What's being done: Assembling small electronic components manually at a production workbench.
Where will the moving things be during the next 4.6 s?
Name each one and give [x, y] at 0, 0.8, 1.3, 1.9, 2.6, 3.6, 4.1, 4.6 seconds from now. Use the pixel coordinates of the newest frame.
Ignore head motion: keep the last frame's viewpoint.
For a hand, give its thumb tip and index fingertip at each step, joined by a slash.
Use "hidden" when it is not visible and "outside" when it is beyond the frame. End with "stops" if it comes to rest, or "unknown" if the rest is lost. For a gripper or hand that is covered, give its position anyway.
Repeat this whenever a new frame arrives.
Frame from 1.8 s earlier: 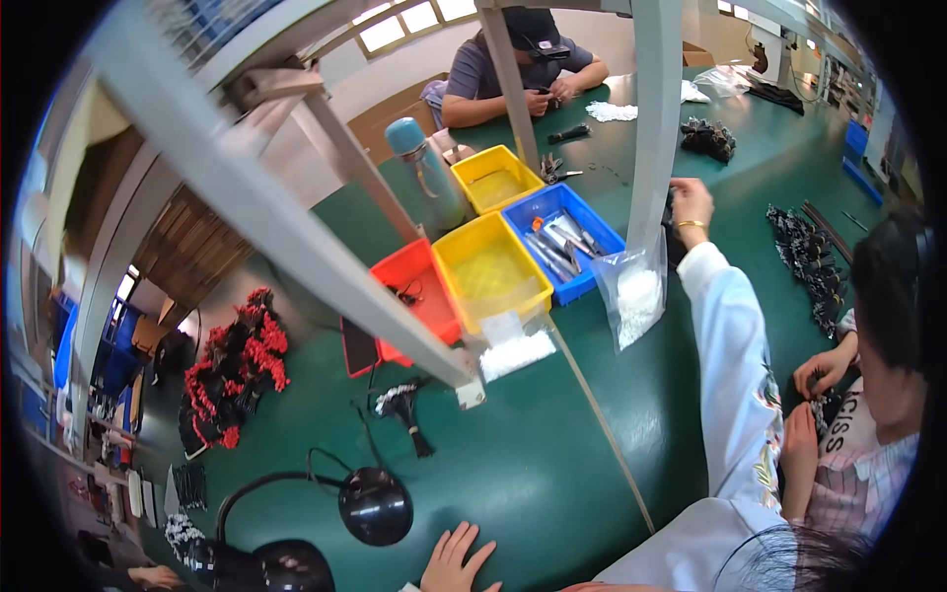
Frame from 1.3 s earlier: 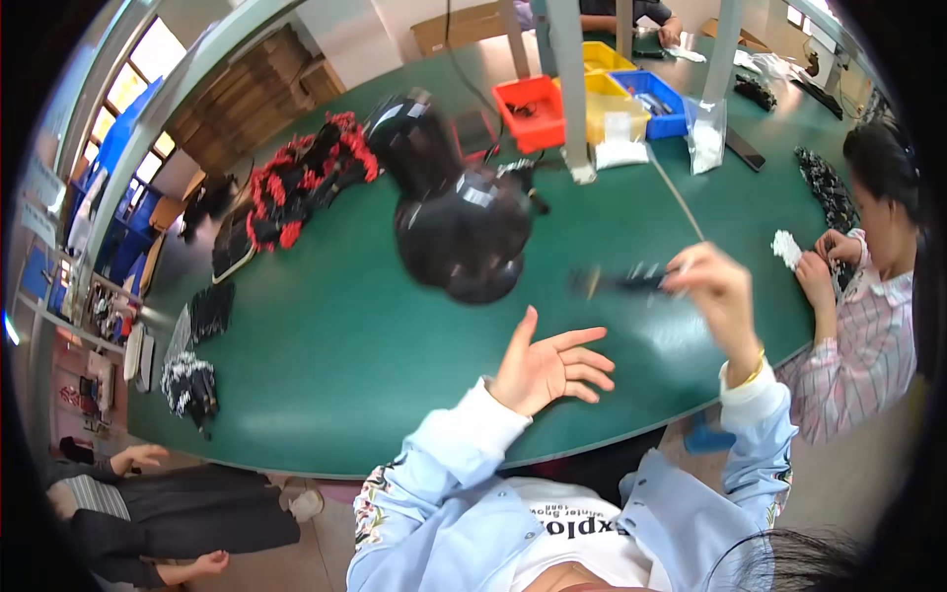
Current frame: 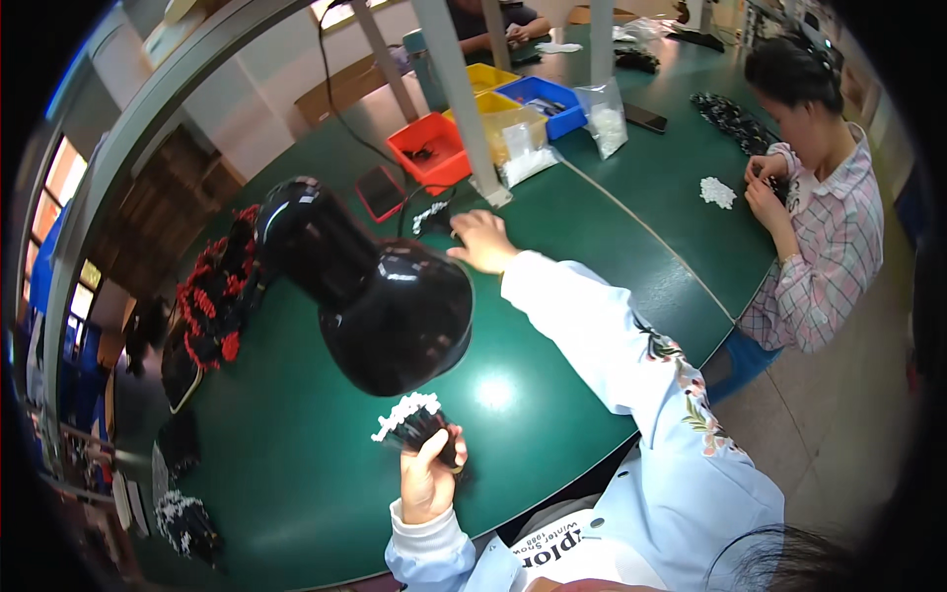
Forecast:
thick bundle of black wires with white connectors: [422, 429] [427, 435] [427, 423] [419, 454] hidden [489, 458] stops
small bundle of black wires with white connectors: [440, 221] [577, 145] [554, 168] stops
left hand: [440, 434]/[440, 424] [436, 434]/[437, 422] [447, 420]/[444, 401] [473, 435]/[461, 421] [461, 440]/[461, 412] [462, 433]/[461, 403] [455, 437]/[452, 411] [456, 442]/[447, 416]
right hand: [452, 240]/[455, 220] [579, 176]/[577, 161] [469, 392]/[449, 376] [460, 410]/[449, 403] [463, 415]/[451, 407] [464, 409]/[451, 409] [461, 408]/[452, 410] [461, 407]/[454, 401]

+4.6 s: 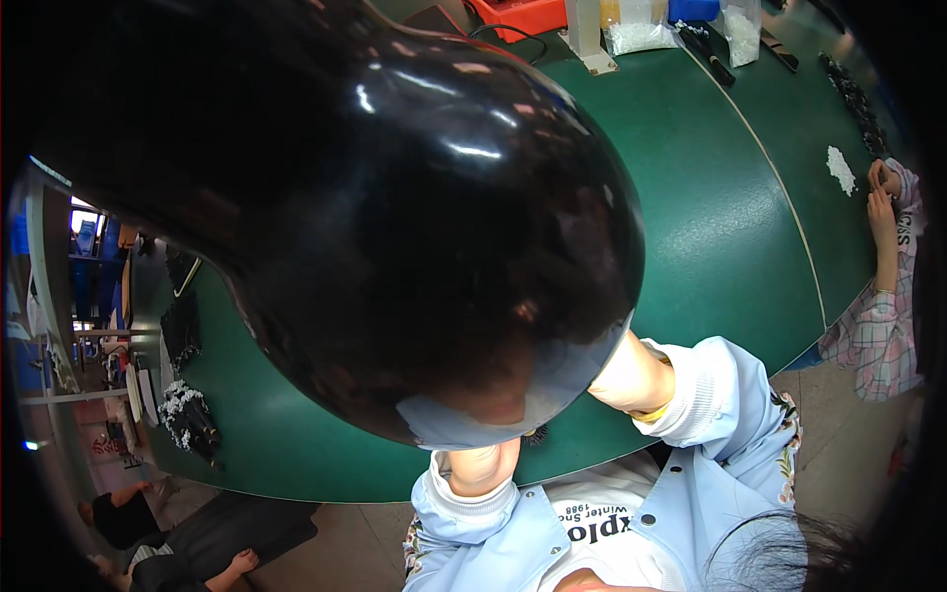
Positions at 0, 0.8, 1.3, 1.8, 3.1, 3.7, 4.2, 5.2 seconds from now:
left hand: [494, 389]/[487, 345] [489, 396]/[482, 348] [495, 390]/[484, 344] [483, 391]/[476, 352] [487, 383]/[482, 358] [475, 388]/[480, 377] [475, 389]/[478, 381] [484, 395]/[481, 374]

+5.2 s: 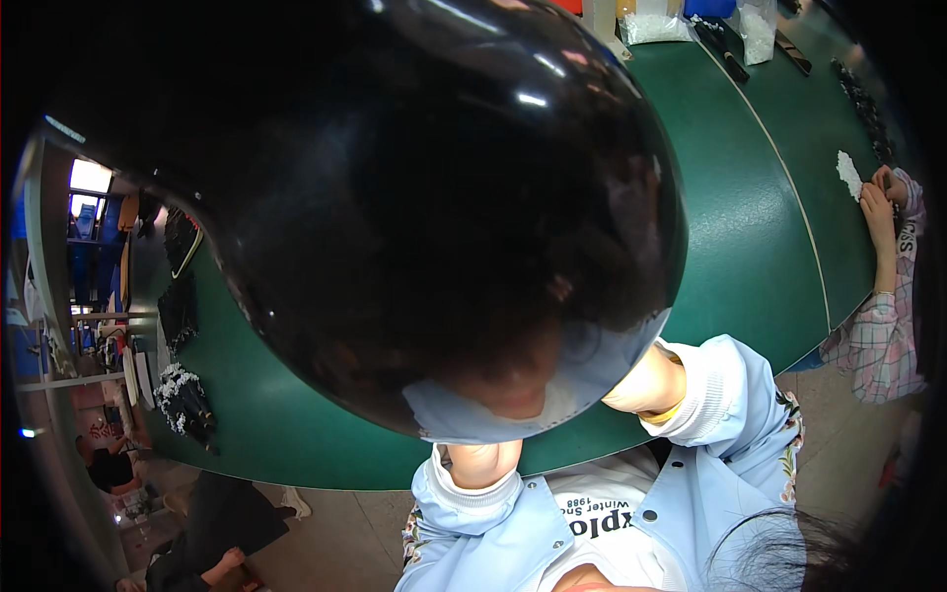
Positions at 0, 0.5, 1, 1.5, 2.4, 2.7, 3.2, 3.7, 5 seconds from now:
left hand: [492, 380]/[489, 358] [498, 385]/[490, 350] [502, 392]/[499, 351] [517, 394]/[493, 339] [505, 383]/[489, 334] [503, 378]/[492, 340] [498, 378]/[483, 339] [499, 389]/[475, 346] [430, 325]/[459, 332]
right hand: [532, 381]/[513, 364] [538, 366]/[520, 340] [529, 385]/[515, 357] [526, 377]/[512, 355] [532, 368]/[500, 337] [535, 374]/[524, 344] [538, 379]/[517, 349] [536, 382]/[518, 365] [487, 336]/[480, 317]

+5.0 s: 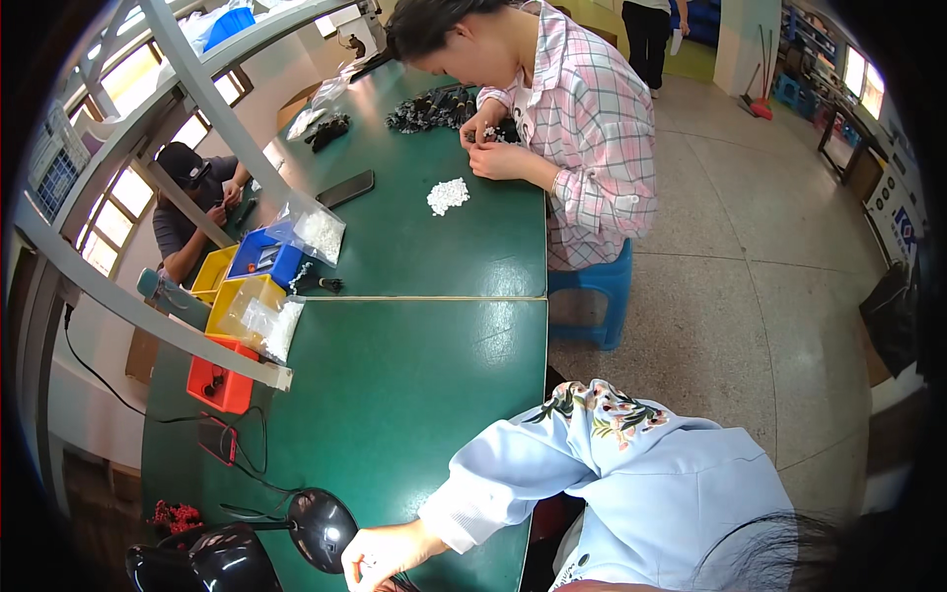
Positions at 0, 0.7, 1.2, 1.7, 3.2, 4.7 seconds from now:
thick bundle of black wires with white connectors: [397, 583] outside outside hidden hidden hidden
left hand: outside/[421, 587] [399, 588]/[381, 584] outside/[392, 591] [409, 588]/[387, 583] outside outside
right hand: outside/[361, 588] [377, 587]/[374, 585] [379, 588]/[370, 590] outside/[365, 588] outside outside

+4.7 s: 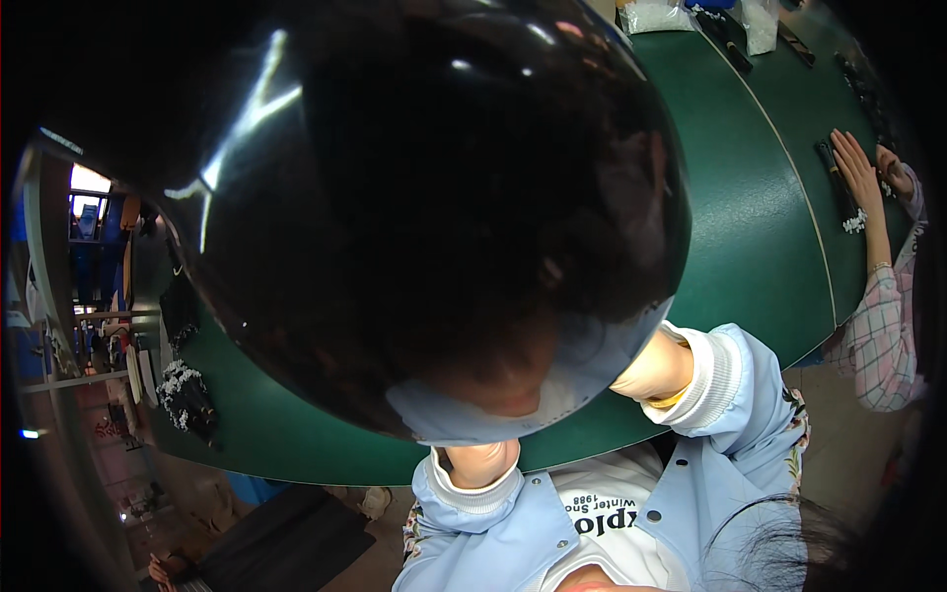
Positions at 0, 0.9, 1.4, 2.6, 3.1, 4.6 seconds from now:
left hand: [502, 373]/[492, 361] [501, 366]/[487, 344] [498, 376]/[481, 334] [503, 364]/[491, 337] [489, 368]/[475, 332] [492, 376]/[471, 343]
right hand: [533, 371]/[513, 360] [540, 351]/[522, 326] [529, 360]/[513, 337] [532, 342]/[522, 328] [534, 356]/[526, 343] [527, 369]/[518, 361]

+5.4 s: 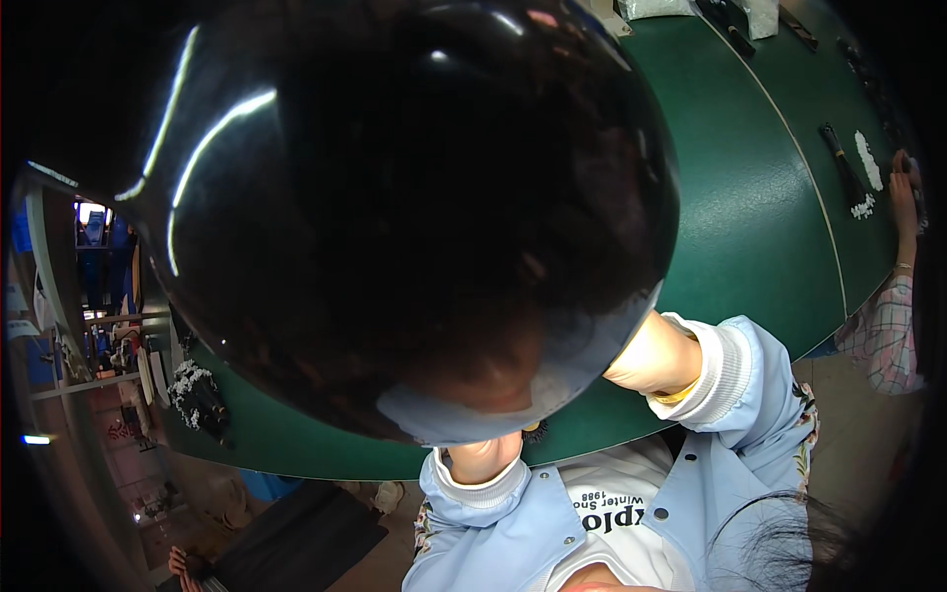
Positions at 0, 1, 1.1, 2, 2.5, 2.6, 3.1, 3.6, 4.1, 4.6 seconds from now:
thick bundle of black wires with white connectors: [533, 431] hidden hidden hidden hidden hidden hidden [527, 399] [472, 373] [484, 372]
left hand: [485, 371]/[480, 336] [497, 377]/[475, 339] [498, 379]/[476, 341] [491, 365]/[471, 324] [498, 366]/[482, 329] [500, 362]/[478, 327] [498, 371]/[474, 337] [504, 371]/[480, 337] [480, 348]/[479, 334] [474, 342]/[465, 323]
right hand: [532, 365]/[509, 349] [534, 377]/[521, 344] [535, 379]/[522, 343] [537, 360]/[520, 336] [532, 357]/[513, 331] [534, 360]/[514, 340] [529, 365]/[513, 348] [523, 365]/[512, 352] [511, 339]/[495, 322] [499, 335]/[485, 331]

